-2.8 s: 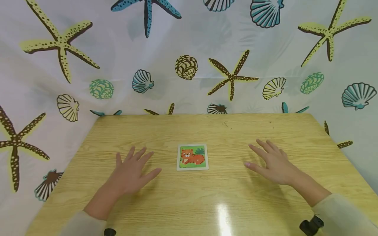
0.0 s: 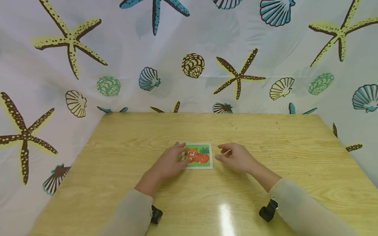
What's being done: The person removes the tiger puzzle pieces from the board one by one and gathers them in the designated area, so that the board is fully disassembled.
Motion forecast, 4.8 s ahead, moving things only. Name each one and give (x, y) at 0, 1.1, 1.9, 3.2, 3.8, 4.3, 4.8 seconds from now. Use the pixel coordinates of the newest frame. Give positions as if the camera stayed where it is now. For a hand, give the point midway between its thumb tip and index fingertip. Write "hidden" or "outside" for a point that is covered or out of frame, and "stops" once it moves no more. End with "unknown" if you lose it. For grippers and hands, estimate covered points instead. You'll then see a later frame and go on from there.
left hand: (180, 150) (189, 149) (192, 154) stops
right hand: (205, 148) (196, 146) (195, 147) (195, 146) (195, 143) (196, 141) (198, 140)

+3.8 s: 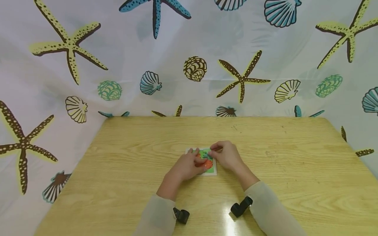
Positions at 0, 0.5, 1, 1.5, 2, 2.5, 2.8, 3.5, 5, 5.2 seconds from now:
green and teal puzzle piece: (208, 153) (208, 153) (211, 150) (215, 150) (218, 150) (221, 152) (221, 151) (221, 152) hidden hidden
right hand: (198, 147) (199, 145) (201, 144) (203, 143) (207, 144) (209, 146) (210, 146) (210, 147) (199, 156) (199, 157)

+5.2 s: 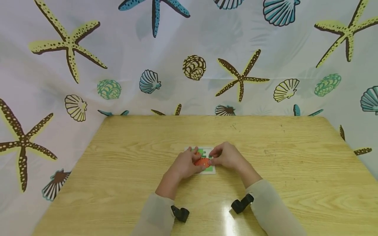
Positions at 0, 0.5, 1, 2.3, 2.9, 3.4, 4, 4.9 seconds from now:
orange puzzle piece with teal tips: (208, 160) (208, 160) (207, 158) (215, 151) (220, 147) (225, 146) (230, 147) (232, 149)
right hand: (198, 155) (198, 155) (198, 152) (205, 144) (210, 141) (214, 140) (218, 141) (221, 144)

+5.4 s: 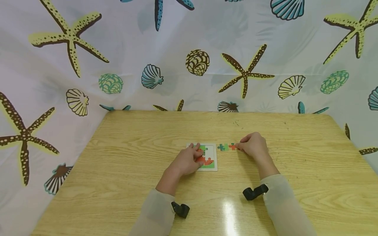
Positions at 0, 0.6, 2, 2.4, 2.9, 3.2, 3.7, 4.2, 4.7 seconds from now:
right hand: (223, 141) (218, 140) (201, 159) (201, 160) (201, 158) (200, 156) (200, 155) (201, 155) (202, 152)

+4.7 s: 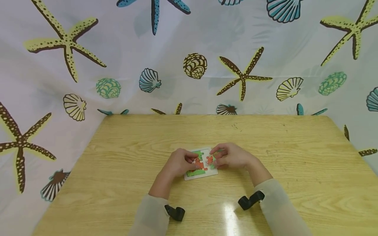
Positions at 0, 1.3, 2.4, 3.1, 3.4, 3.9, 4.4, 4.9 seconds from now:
orange and green corner puzzle piece: (211, 161) (225, 146) (240, 143) (244, 146) stops
right hand: (200, 155) (213, 141) (227, 138) (231, 140) (231, 142) stops

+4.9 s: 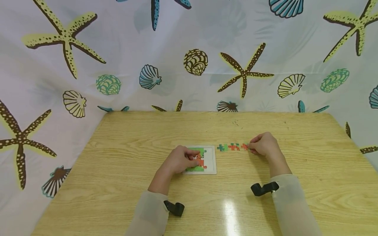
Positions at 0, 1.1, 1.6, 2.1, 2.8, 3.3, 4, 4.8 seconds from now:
right hand: (233, 142) (222, 137) (215, 139) (209, 141) (194, 146) (192, 148) stops

